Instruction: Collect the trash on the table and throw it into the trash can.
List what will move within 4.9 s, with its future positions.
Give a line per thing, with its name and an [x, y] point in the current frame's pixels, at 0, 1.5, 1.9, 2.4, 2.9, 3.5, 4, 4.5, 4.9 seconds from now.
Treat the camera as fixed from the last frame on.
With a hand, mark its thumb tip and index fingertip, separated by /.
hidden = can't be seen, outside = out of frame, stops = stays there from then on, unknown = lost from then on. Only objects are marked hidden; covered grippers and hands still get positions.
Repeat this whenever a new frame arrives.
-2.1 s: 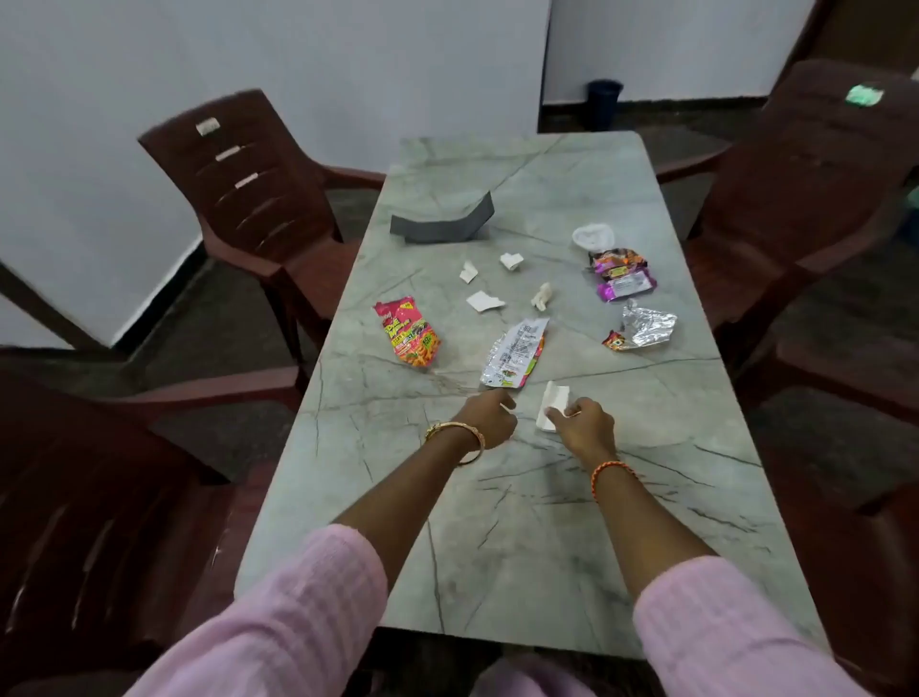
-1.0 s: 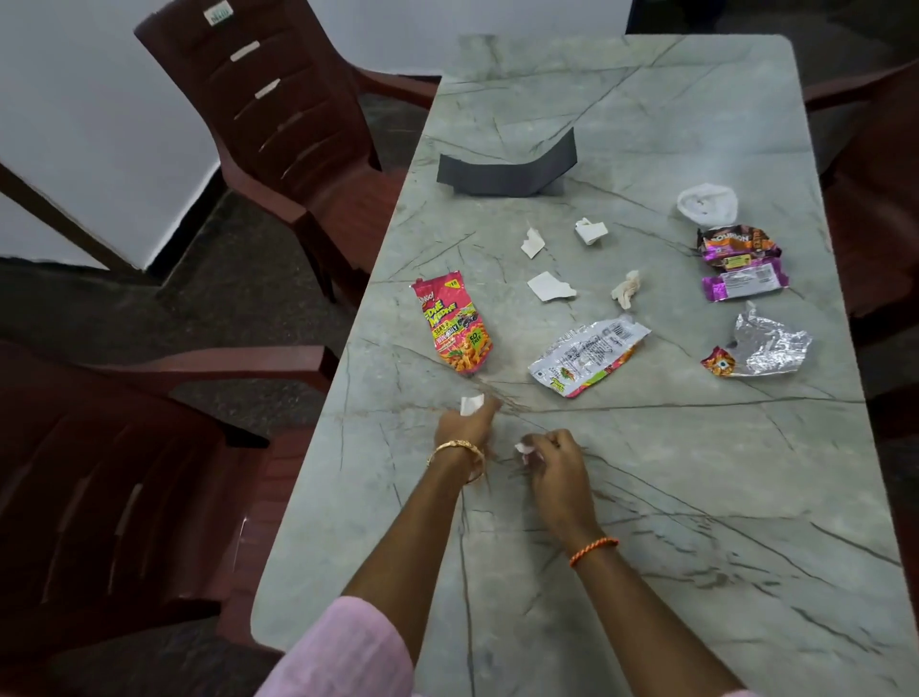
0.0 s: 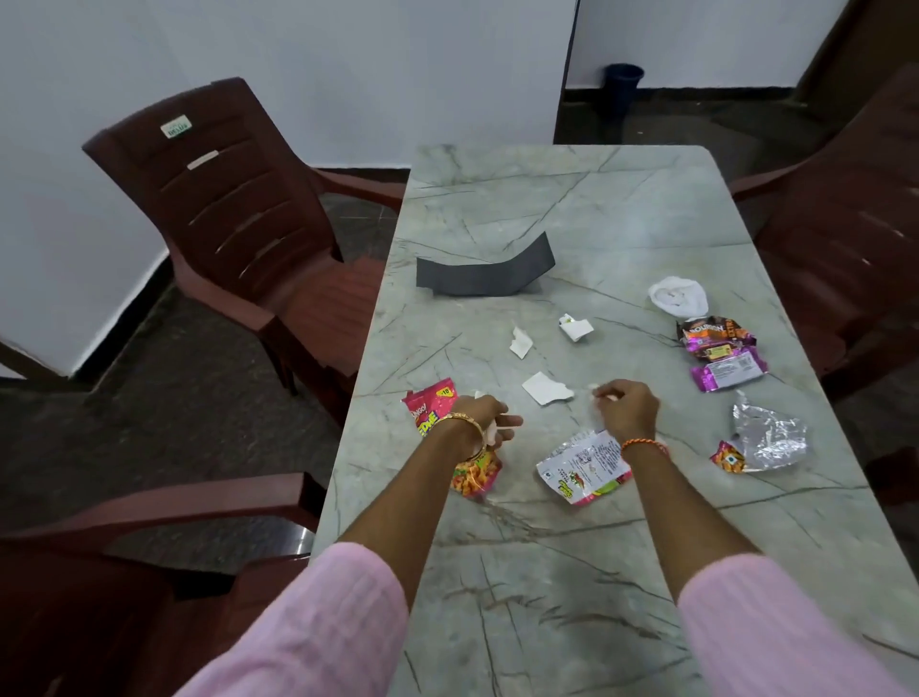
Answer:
folded white paper piece: [491, 431] [422, 361] hidden hidden hidden hidden hidden hidden hidden
flat white paper scrap: [546, 388] [455, 384] [457, 386] hidden hidden hidden hidden hidden hidden
crumpled white paper scrap: [576, 328] [516, 329] [476, 358] [418, 379] [481, 397] [472, 440] [407, 487] hidden hidden
pink snack packet: [452, 435] [452, 435] [452, 435] [432, 438] [445, 448] [402, 441] [385, 458] [432, 465] [501, 491]
left hand: [504, 408]/[507, 410] [451, 369]/[443, 365] [455, 366]/[453, 362] [373, 386]/[373, 380] [410, 414]/[401, 418] [456, 447]/[448, 456] [405, 486]/[410, 484] [368, 525]/[366, 505] [503, 513]/[516, 506]
right hand: [593, 403]/[587, 396] [516, 352]/[507, 338] [472, 364]/[477, 352] [431, 393]/[420, 379] [491, 404]/[492, 391] [480, 428]/[485, 438] [427, 447]/[422, 443] [439, 493]/[426, 476] [513, 504]/[512, 494]

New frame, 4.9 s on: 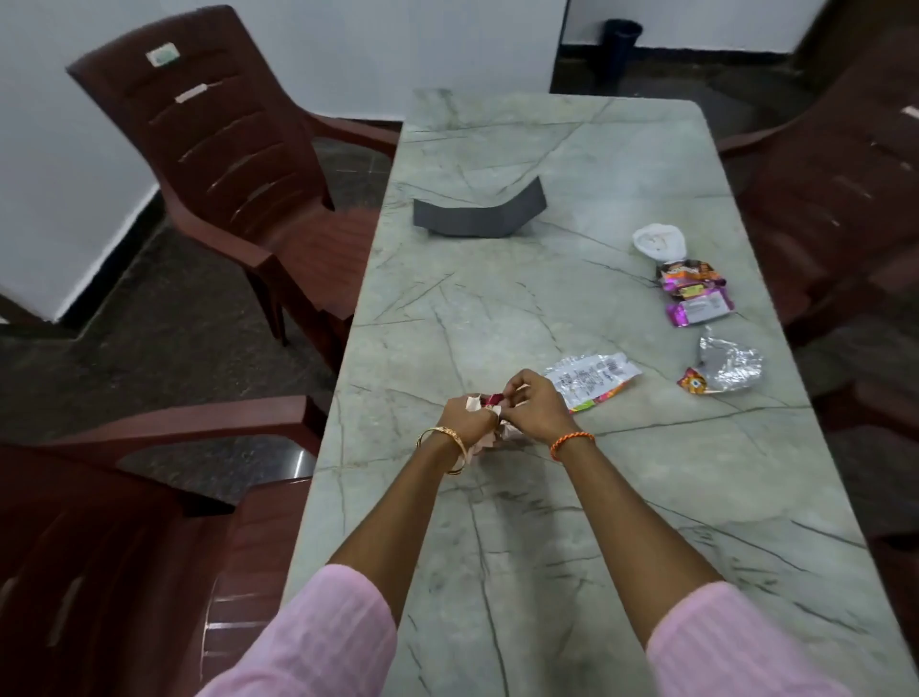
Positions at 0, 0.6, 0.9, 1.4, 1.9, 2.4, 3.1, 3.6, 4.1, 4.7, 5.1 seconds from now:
pink snack packet: [491, 402] [521, 423] [560, 427] [694, 430] [685, 418] [693, 360] [639, 332] [661, 338] hidden hidden hidden
white printed snack wrapper: [590, 379] [588, 382] [611, 398] [705, 416] [697, 408] hidden hidden hidden hidden hidden hidden
silver foil wrapper: [724, 365] [724, 365] [724, 365] [724, 365] [722, 370] [696, 396] [661, 369] [675, 386] [631, 308] [601, 318] [555, 304]
purple candy wrapper: [699, 306] [699, 306] [699, 306] [699, 306] [699, 306] [699, 306] [695, 328] [673, 363] [620, 277] [587, 293] [527, 275]
orange and brown snack wrapper: [689, 276] [689, 276] [689, 276] [689, 276] [689, 276] [689, 276] [663, 313] [652, 329] [601, 262] [577, 278] [533, 268]
round white crumpled wrapper: [659, 241] [659, 241] [659, 241] [659, 241] [659, 241] [659, 241] [659, 241] [659, 241] [659, 241] [610, 276] [537, 250]
left hand: [493, 420]/[505, 413] [521, 423]/[515, 415] [556, 422]/[558, 406] [687, 401]/[694, 390] [674, 385]/[677, 379] [726, 365]/[704, 367] [658, 349]/[651, 342] [703, 336]/[666, 348] [622, 284]/[621, 276] [592, 297]/[585, 279] [535, 286]/[536, 273]
right hand: [502, 413]/[502, 402] [558, 396]/[564, 371] [603, 418]/[587, 412] [686, 388]/[674, 392] [718, 393]/[701, 364] [699, 385]/[696, 374] [692, 347]/[694, 335] [680, 370]/[666, 347] [668, 284]/[658, 272] [624, 280]/[621, 290] [540, 268]/[540, 269]

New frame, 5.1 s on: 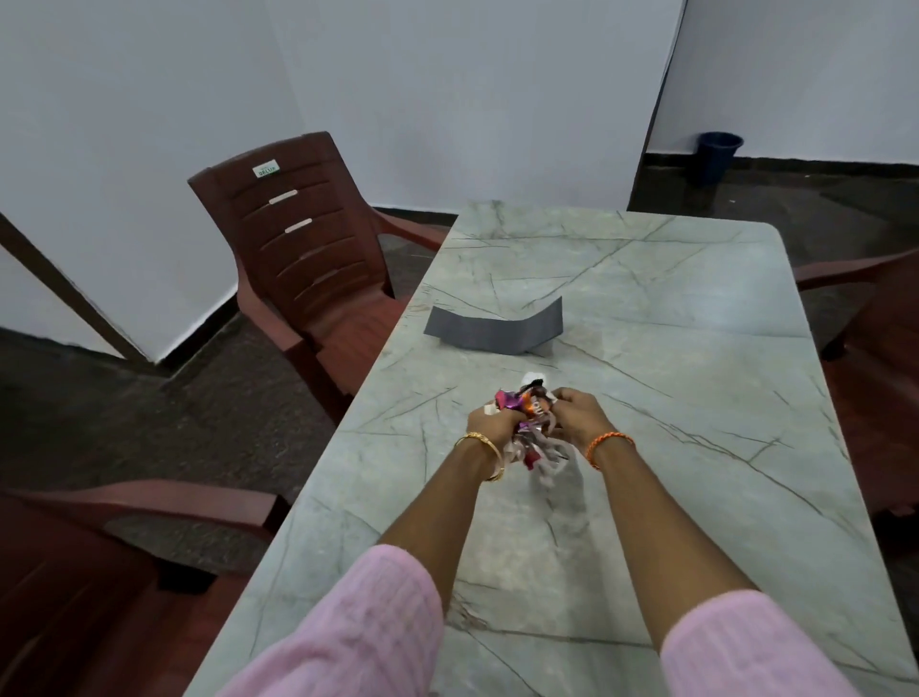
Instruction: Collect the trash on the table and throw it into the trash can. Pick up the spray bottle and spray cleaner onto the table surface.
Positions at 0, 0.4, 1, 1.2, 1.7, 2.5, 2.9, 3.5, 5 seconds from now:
silver foil wrapper: [544, 451] [458, 402] [431, 418] [401, 466] outside hidden hidden hidden hidden
purple candy wrapper: [517, 411] [439, 371] [414, 388] [383, 424] outside hidden hidden hidden hidden
orange and brown snack wrapper: [531, 401] [450, 359] [426, 379] [396, 416] outside hidden hidden hidden hidden
round white crumpled wrapper: [536, 384] [450, 347] [426, 365] [397, 400] outside hidden hidden hidden hidden
dark gray paper strip: [495, 332] [493, 328] [480, 367] [431, 398] outside hidden hidden hidden hidden
left hand: [522, 426]/[522, 413] [450, 382]/[443, 373] [428, 404]/[420, 395] [398, 448]/[388, 439] outside unknown
right hand: [539, 402]/[537, 405] [493, 348]/[491, 331] [480, 375]/[474, 360] [461, 431]/[432, 390] outside/[314, 696] unknown

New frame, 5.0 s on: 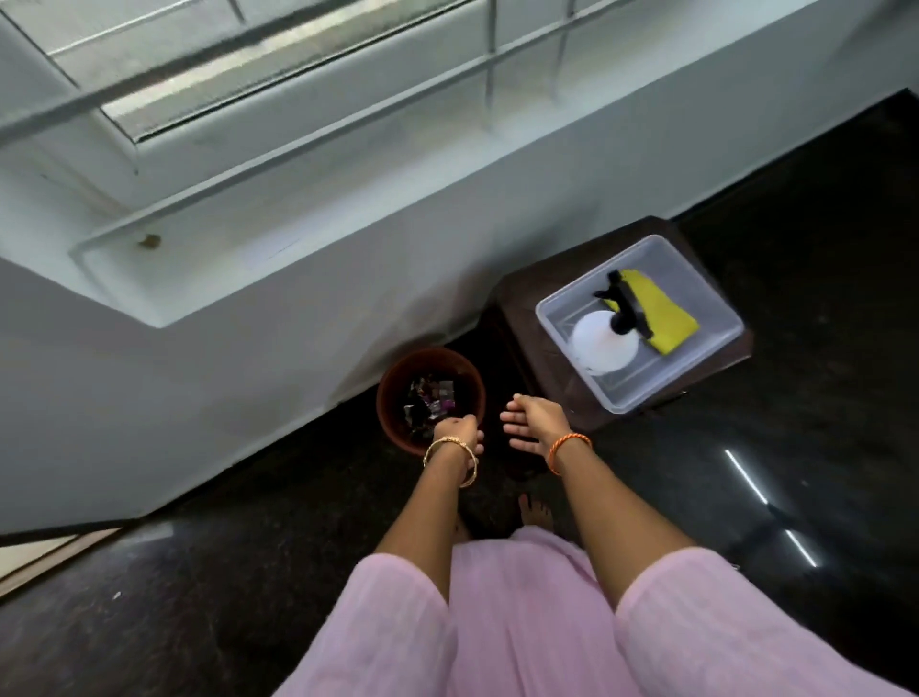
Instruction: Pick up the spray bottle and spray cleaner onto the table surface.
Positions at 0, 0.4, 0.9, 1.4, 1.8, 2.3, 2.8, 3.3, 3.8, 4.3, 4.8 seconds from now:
white spray bottle with black nozzle: [605, 338] [605, 338] [597, 339] [627, 343] [710, 391] outside outside outside hidden hidden hidden
left hand: [476, 421]/[487, 423] [575, 399]/[584, 403] [571, 370]/[575, 371] [580, 347]/[587, 347] [645, 355]/[650, 361] [779, 566]/[786, 574] outside outside unknown
right hand: [518, 397]/[509, 407] [625, 389]/[625, 387] [597, 339]/[602, 328] [617, 279]/[625, 294] [768, 315]/[774, 318] outside outside unknown

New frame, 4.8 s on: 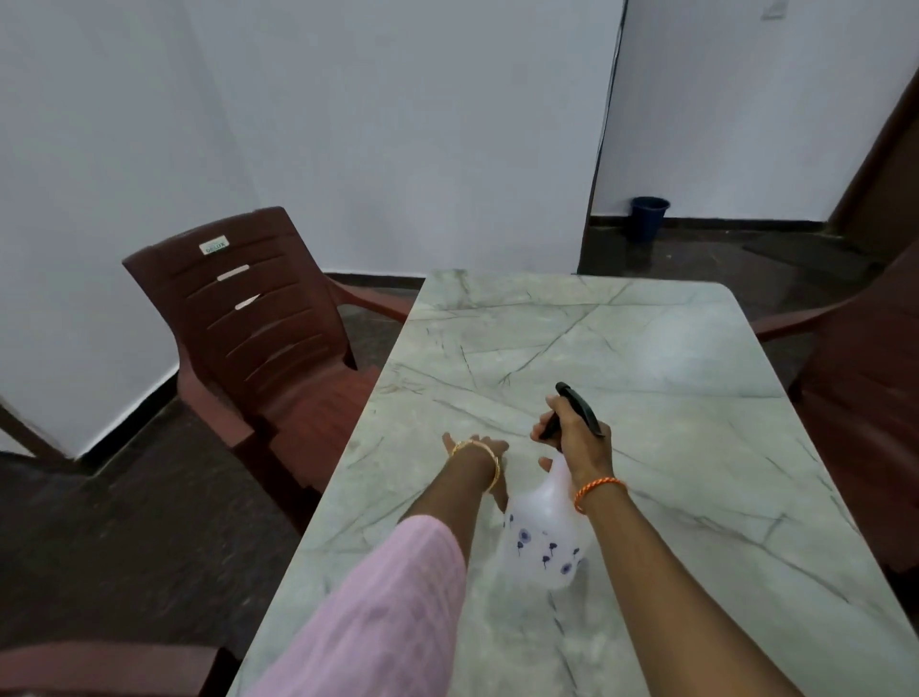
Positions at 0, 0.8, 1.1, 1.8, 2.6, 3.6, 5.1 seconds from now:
white spray bottle with black nozzle: [547, 529] [571, 487] [658, 513] [696, 639] outside outside hidden
left hand: [499, 508]/[496, 439] [519, 504]/[513, 435] [584, 537]/[576, 456] [566, 651]/[551, 546] outside/[472, 647] outside unknown
right hand: [544, 393]/[540, 417] [597, 369]/[591, 398] [697, 385]/[693, 419] [665, 487]/[673, 507] [685, 652]/[693, 695] outside unknown

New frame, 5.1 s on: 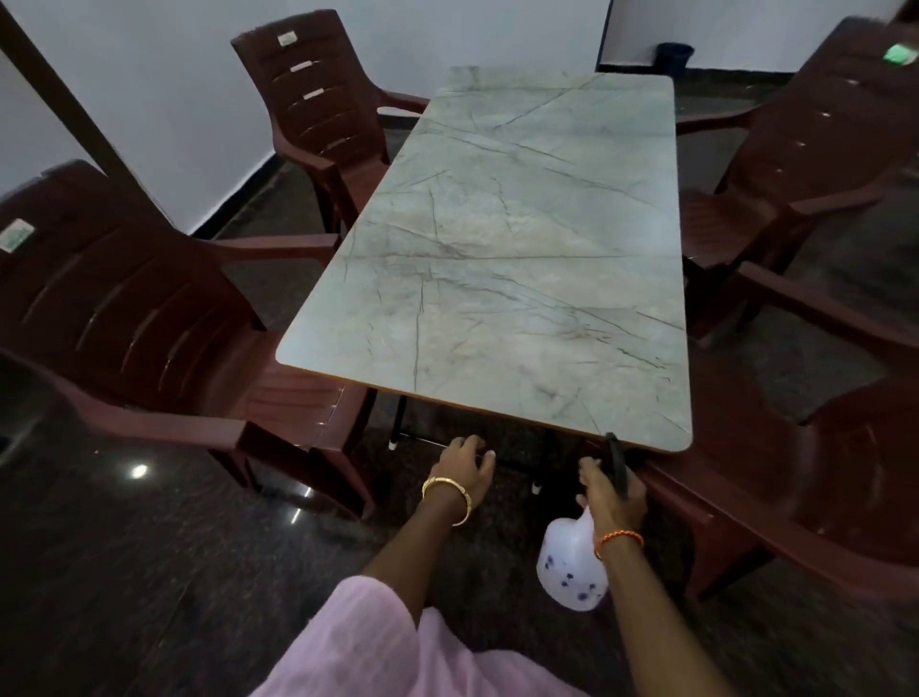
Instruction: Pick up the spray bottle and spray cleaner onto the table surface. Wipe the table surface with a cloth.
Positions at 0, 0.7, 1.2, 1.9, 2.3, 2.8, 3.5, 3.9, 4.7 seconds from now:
white spray bottle with black nozzle: [576, 556] outside outside hidden outside outside outside stops
left hand: [491, 451]/[481, 449] outside outside outside outside outside outside unknown
right hand: [582, 460]/[582, 466] outside outside unknown

